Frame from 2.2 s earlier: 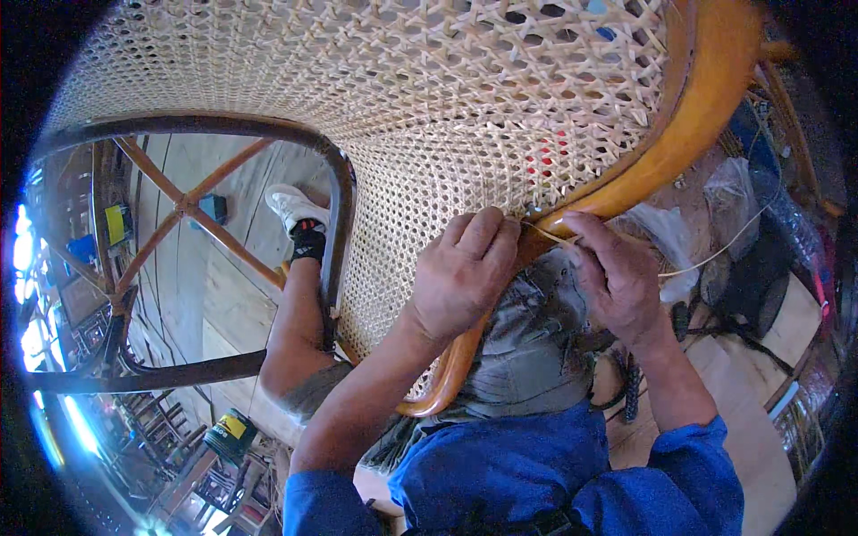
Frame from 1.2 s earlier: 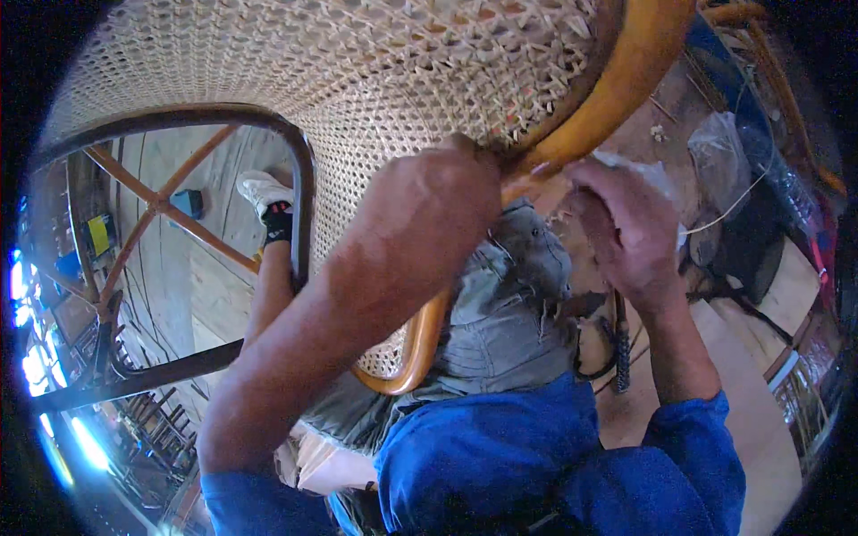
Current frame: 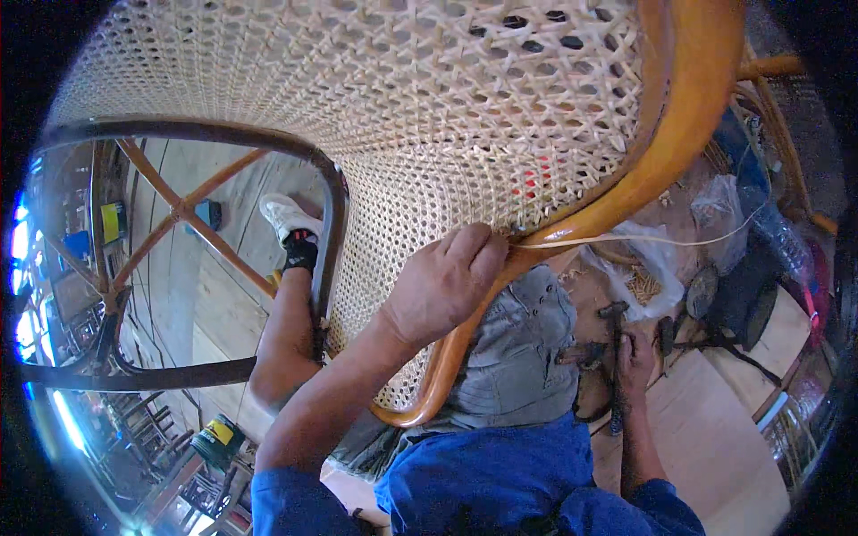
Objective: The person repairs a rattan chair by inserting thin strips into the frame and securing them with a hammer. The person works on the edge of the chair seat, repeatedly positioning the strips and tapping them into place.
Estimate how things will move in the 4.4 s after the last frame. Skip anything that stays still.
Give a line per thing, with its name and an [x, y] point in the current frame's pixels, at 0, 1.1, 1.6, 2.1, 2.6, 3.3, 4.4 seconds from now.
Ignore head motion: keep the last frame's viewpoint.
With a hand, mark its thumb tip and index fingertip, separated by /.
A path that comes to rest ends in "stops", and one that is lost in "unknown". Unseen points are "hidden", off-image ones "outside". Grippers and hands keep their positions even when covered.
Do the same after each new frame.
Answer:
metal ball-peen hammer: [617, 355] [617, 348] [621, 344] [624, 342] [625, 341] [625, 342] [539, 355]
thin rattan strip: [650, 240] [650, 237] [603, 228] [595, 236] [606, 234] [616, 235] [586, 240]
left hand: [488, 269]/[497, 243] [492, 263]/[492, 245] [508, 244]/[495, 234] [520, 253]/[500, 234] [513, 269]/[509, 247] [516, 253]/[509, 240] [504, 287]/[492, 258]
right hand: [625, 340]/[625, 331] [617, 337]/[626, 325] [622, 333]/[635, 319] [626, 334]/[642, 321] [625, 335]/[640, 324] [623, 334]/[637, 321] [611, 328]/[623, 290]

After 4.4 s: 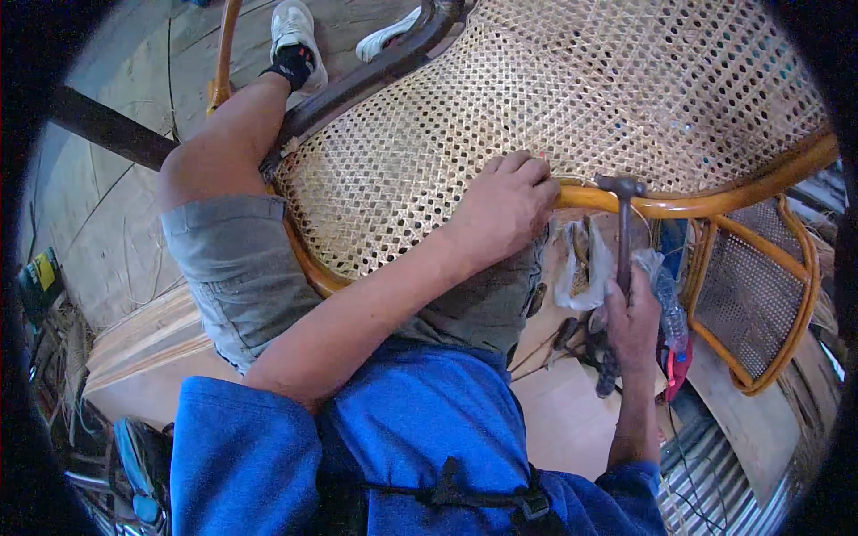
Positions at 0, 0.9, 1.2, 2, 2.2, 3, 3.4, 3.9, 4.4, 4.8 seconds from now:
metal ball-peen hammer: [623, 261] [646, 232] [638, 205] [601, 205] [596, 205] [599, 209] [621, 205] [624, 252] [619, 262] [618, 258]
thin rattan strip: [641, 217] [631, 201] [623, 199] [588, 207] [584, 205] [579, 199] [650, 229] [644, 221] stops
left hand: [546, 214]/[554, 189] [575, 193]/[584, 171] [576, 193]/[585, 176] [560, 193]/[567, 183] [559, 196]/[566, 185] [555, 195]/[568, 184] [567, 191]/[572, 181] [582, 177]/[566, 169] [576, 184]/[570, 171] [574, 182]/[569, 167]
right hand: [608, 283]/[617, 265] [624, 249]/[633, 240] [621, 213]/[631, 208] [588, 224]/[598, 231] [585, 228]/[595, 227] [588, 225]/[596, 219] [602, 218]/[610, 212] [612, 272]/[621, 252] stops

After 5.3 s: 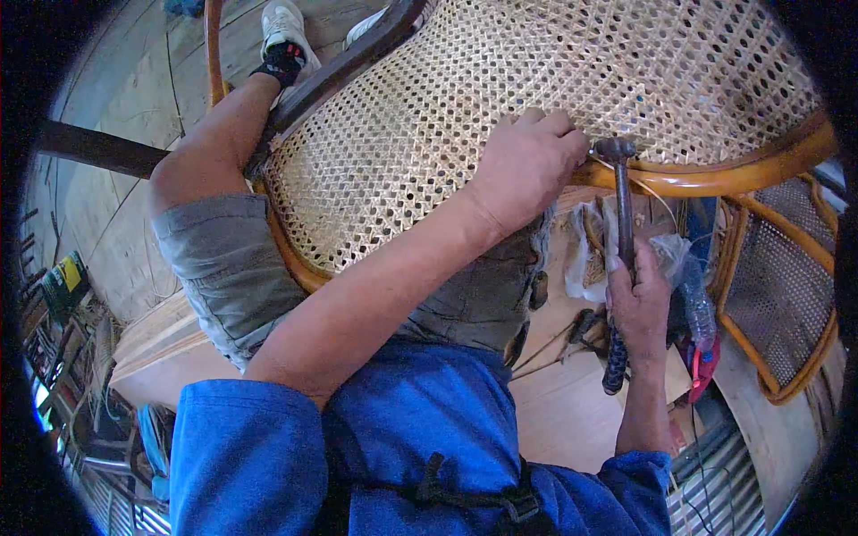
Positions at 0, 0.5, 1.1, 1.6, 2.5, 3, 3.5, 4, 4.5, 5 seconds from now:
metal ball-peen hammer: [625, 244] [625, 241] [634, 236] [632, 239] [642, 233] [638, 196] [616, 206] [611, 201] [613, 188] [614, 193]
thin rattan strip: [661, 202] [659, 204] [661, 205] [662, 205] [636, 181] [601, 188] [576, 191] [574, 194] [580, 186] [583, 187]
left hand: [576, 165]/[574, 147] [573, 153]/[562, 140] [576, 155]/[565, 143] [572, 154]/[565, 145] [567, 157]/[565, 144] [561, 174]/[561, 158] [561, 177]/[575, 156] [548, 181]/[569, 160] stops
right hand: [613, 265]/[623, 237] [617, 251]/[614, 237] [624, 252]/[620, 240] [623, 250]/[622, 238] [619, 255]/[629, 246] [601, 208]/[612, 194] [586, 213]/[593, 209] [586, 209]/[590, 211] [587, 203]/[598, 190] [593, 205]/[604, 189]

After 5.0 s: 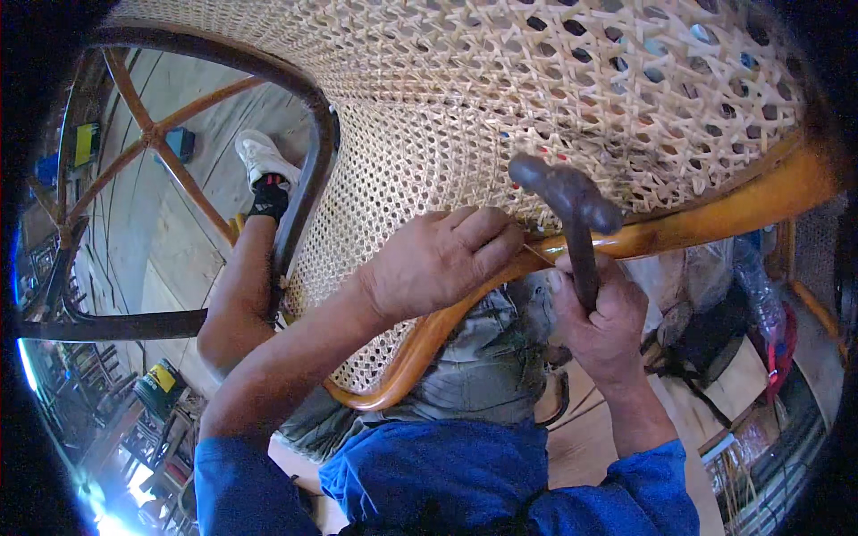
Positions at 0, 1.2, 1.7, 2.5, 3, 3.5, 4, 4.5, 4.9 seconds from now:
metal ball-peen hammer: [582, 255] [524, 379] [467, 393] [520, 399] [501, 389] [531, 365] [596, 406] [549, 374] [531, 352]
thin rattan strip: [544, 259] [648, 227] [630, 233] [626, 230] [645, 226] [645, 226] [678, 227] [679, 170] [698, 141]
left hand: [495, 267]/[513, 239] [514, 235]/[502, 212] [477, 254]/[477, 237] [524, 284]/[516, 247] [533, 348]/[539, 327] [532, 346]/[538, 328] [596, 261]/[608, 228] [578, 203]/[592, 185] [588, 171]/[603, 154]
right hand: [557, 281]/[566, 257] [617, 336]/[623, 306] [608, 338]/[618, 309] [629, 331]/[638, 307] [596, 317]/[607, 299] [597, 304]/[612, 292] [636, 356]/[642, 337] [613, 313]/[618, 299] [593, 293]/[607, 271]

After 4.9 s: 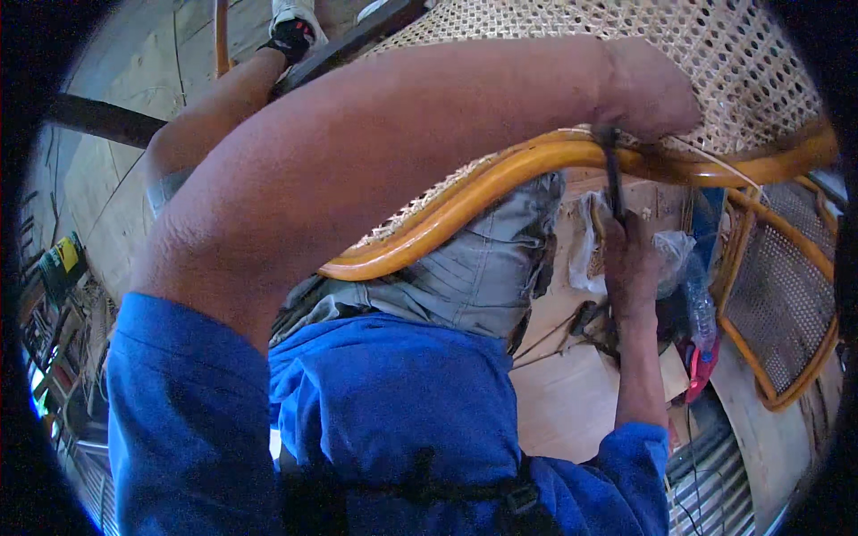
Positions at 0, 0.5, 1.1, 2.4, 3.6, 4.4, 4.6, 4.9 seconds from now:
metal ball-peen hammer: [618, 214] [611, 278] [557, 314] [534, 307] stops
thin rattan strip: [711, 157] [693, 151] [684, 158] [695, 155] stops
left hand: [656, 124]/[663, 122] [608, 117]/[589, 98] [527, 119]/[519, 110] [508, 205]/[500, 192] [516, 207]/[506, 194] stops
right hand: [607, 223]/[617, 214] [602, 280]/[595, 279] [548, 302]/[553, 303] [603, 267]/[603, 262] [632, 146]/[628, 136] [622, 128]/[625, 120] [616, 128]/[625, 115] [620, 132]/[621, 122]

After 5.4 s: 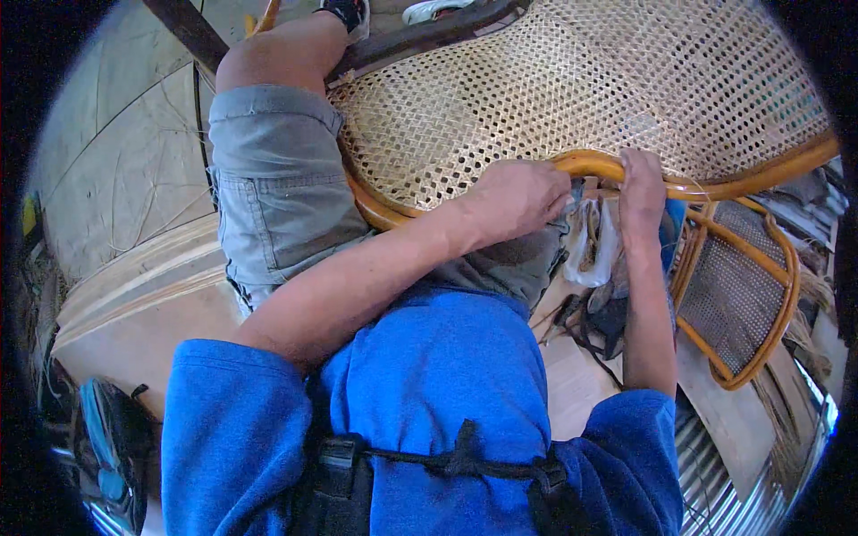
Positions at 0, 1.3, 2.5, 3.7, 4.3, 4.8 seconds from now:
metal ball-peen hammer: hidden [545, 290] [646, 223] [627, 221] [525, 292] [525, 292]
left hand: [566, 202]/[553, 194] [581, 166]/[564, 159] [594, 151]/[575, 137] [590, 153]/[576, 140] [585, 150]/[577, 141] [579, 150]/[576, 144]
right hand: [628, 162]/[626, 152] [556, 272]/[560, 269] [633, 236]/[632, 239] [608, 240]/[615, 236] [545, 295]/[545, 295] [580, 251]/[584, 246]

